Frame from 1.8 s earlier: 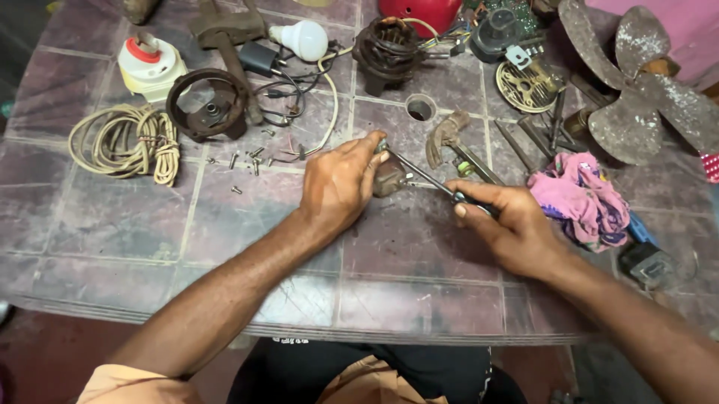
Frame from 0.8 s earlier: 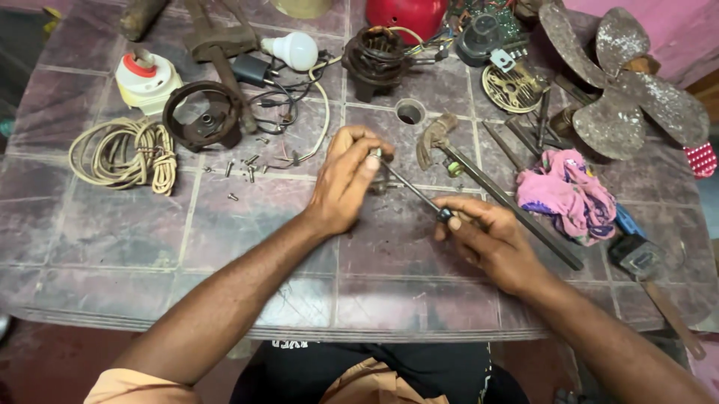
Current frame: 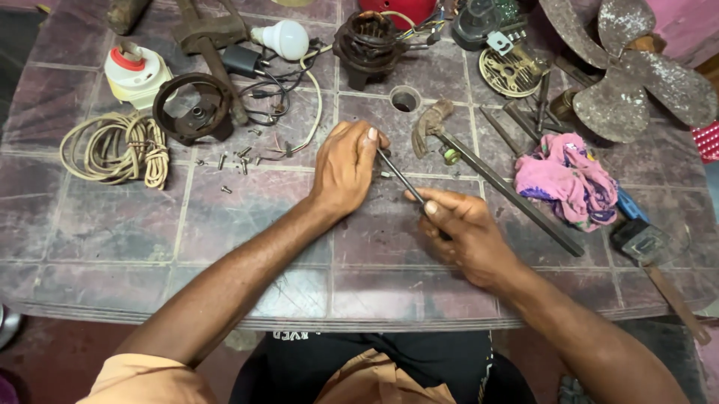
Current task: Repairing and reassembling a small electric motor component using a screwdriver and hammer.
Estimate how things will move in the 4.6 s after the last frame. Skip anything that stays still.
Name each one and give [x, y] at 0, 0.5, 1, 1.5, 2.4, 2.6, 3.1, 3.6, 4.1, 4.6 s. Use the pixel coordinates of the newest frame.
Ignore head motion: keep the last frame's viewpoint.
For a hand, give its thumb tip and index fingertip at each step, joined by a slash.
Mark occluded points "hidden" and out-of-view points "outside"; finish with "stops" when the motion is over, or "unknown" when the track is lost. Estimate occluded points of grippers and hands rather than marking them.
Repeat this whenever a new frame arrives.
left hand: [372, 132]/[378, 144] [371, 135]/[376, 148] [373, 133]/[374, 149] [358, 130]/[373, 150] [355, 131]/[372, 150] [356, 130]/[373, 150] [359, 131]/[375, 150] [360, 132]/[374, 151] [369, 136]/[376, 153] [368, 134]/[368, 151]
right hand: [428, 209]/[407, 197] [429, 212]/[411, 197] [427, 215]/[422, 184] [443, 219]/[431, 189] [441, 212]/[437, 189] [441, 212]/[437, 188] [444, 211]/[441, 186] [442, 213]/[437, 187] [444, 206]/[416, 211] [433, 191]/[425, 217]

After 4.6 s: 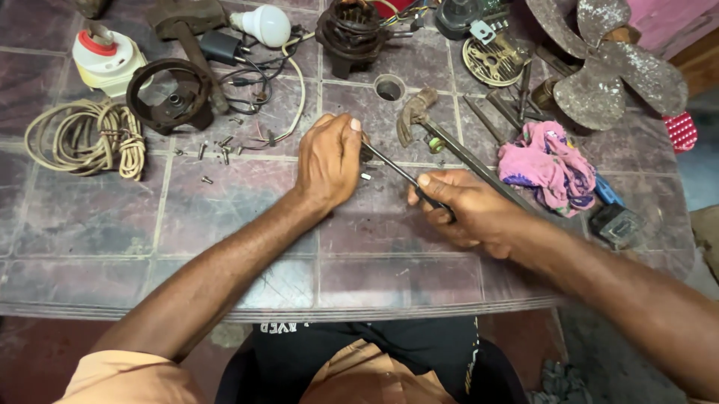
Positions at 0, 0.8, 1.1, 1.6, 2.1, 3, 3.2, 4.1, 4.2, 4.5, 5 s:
black-handled screwdriver: [410, 181] [407, 171] [413, 166] [403, 179] [402, 189] [410, 197] [410, 199] [408, 189] [409, 188] stops
left hand: [355, 122]/[355, 139] [353, 123]/[352, 140] [353, 123]/[352, 140] [337, 118]/[355, 140] [344, 124]/[361, 144] [373, 151]/[364, 148] [374, 152]/[364, 149] [356, 126]/[358, 144] [358, 128]/[357, 145] [352, 128]/[351, 145] [352, 127]/[355, 145]
right hand: [420, 178]/[413, 205] [413, 183]/[425, 190] [418, 186]/[441, 178] [423, 207]/[414, 177] [422, 205]/[408, 184] [436, 214]/[419, 196] [437, 214]/[418, 197] [425, 199]/[403, 194] [424, 203]/[405, 187] [436, 193]/[428, 164] [423, 191]/[403, 195]

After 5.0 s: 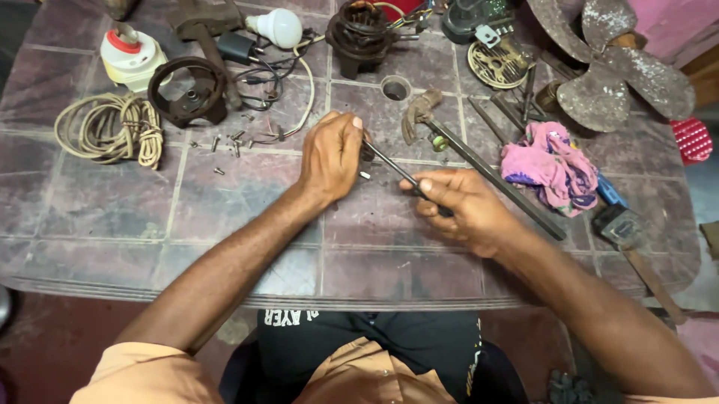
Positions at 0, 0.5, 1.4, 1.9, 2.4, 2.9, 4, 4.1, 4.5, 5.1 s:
black-handled screwdriver: [408, 177] [414, 180] [419, 178] [412, 179] [419, 178] [422, 190] [438, 192] stops
blue and yellow long screwdriver: [607, 189] [607, 189] [607, 189] [607, 189] [607, 189] [607, 189] [607, 189] [607, 189] [599, 164] [590, 133]
right hand: [425, 184]/[405, 189] [444, 184]/[428, 166] [459, 175]/[430, 166] [423, 195]/[420, 163] [433, 192]/[438, 178] [436, 205]/[440, 191] [550, 395]/[563, 367] outside/[548, 379] [606, 161]/[605, 157] [615, 172]/[634, 151]

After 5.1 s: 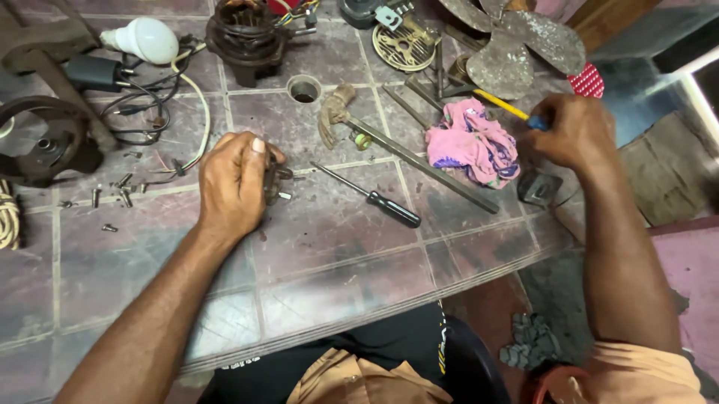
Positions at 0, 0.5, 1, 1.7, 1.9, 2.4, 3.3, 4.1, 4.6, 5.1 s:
small rusty metal gearbox part: [273, 178] [281, 174] [294, 169] [291, 170] [291, 170] [278, 175] [263, 180] stops
blue and yellow long screwdriver: [500, 104] [502, 118] [383, 173] [393, 192] [396, 195] [557, 191] [494, 214] [520, 216] [427, 187] [422, 191]
pink and purple rag: [472, 143] [472, 143] [472, 143] [472, 143] [472, 143] [472, 143] [472, 143] [472, 143] [377, 132] [373, 138]
left hand: [258, 143]/[275, 158] [257, 146]/[271, 157] [267, 144]/[268, 159] [262, 144]/[268, 157] [264, 145]/[271, 156] [263, 144]/[277, 154] [312, 161]/[299, 144] [430, 141]/[435, 134] [347, 121]/[334, 103] [341, 113]/[337, 97]
right hand: [528, 138]/[540, 115] [562, 171]/[563, 143] [431, 191]/[437, 177] [455, 208]/[448, 190] [454, 213]/[443, 197] [610, 245]/[616, 230] [536, 266]/[538, 246] [555, 271]/[561, 251] [462, 237]/[466, 215] [464, 253]/[462, 229]

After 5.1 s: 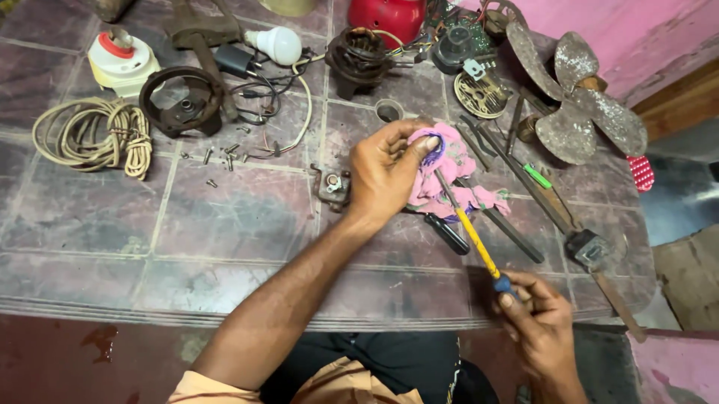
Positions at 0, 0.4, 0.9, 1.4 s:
blue and yellow long screwdriver: [471, 231] [521, 251] [502, 244] [508, 247]
pink and purple rag: [446, 171] [424, 160] [447, 166] [443, 173]
left hand: [430, 142]/[429, 129] [395, 113]/[393, 107] [438, 156]/[439, 135] [444, 169]/[440, 163]
right hand: [502, 298]/[504, 276] [537, 317]/[554, 300] [533, 298]/[547, 284] [559, 296]/[573, 295]

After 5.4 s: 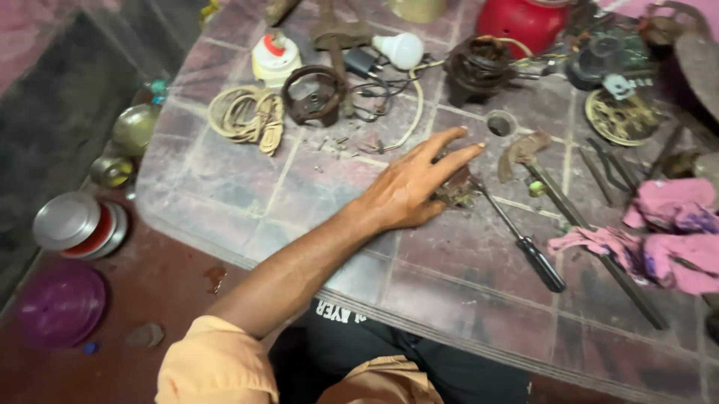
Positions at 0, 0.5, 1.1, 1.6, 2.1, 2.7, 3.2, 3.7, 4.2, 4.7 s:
black-handled screwdriver: [520, 237] [520, 237] [520, 237] [520, 237] [520, 237] [520, 237] [523, 232] [577, 157] [530, 176] [542, 199]
blue and yellow long screwdriver: hidden hidden hidden hidden [578, 255] [677, 263] [666, 255] stops
pink and purple rag: [663, 233] [663, 233] [663, 233] [663, 233] [663, 233] [685, 218] [682, 201] stops
left hand: [438, 202]/[481, 148] [438, 200]/[477, 148] [443, 204]/[481, 153] [452, 212]/[475, 147] [454, 211]/[473, 146] [457, 212]/[474, 148] [455, 209]/[469, 147] [457, 211]/[464, 148] [459, 195]/[463, 148] [456, 176]/[451, 161]

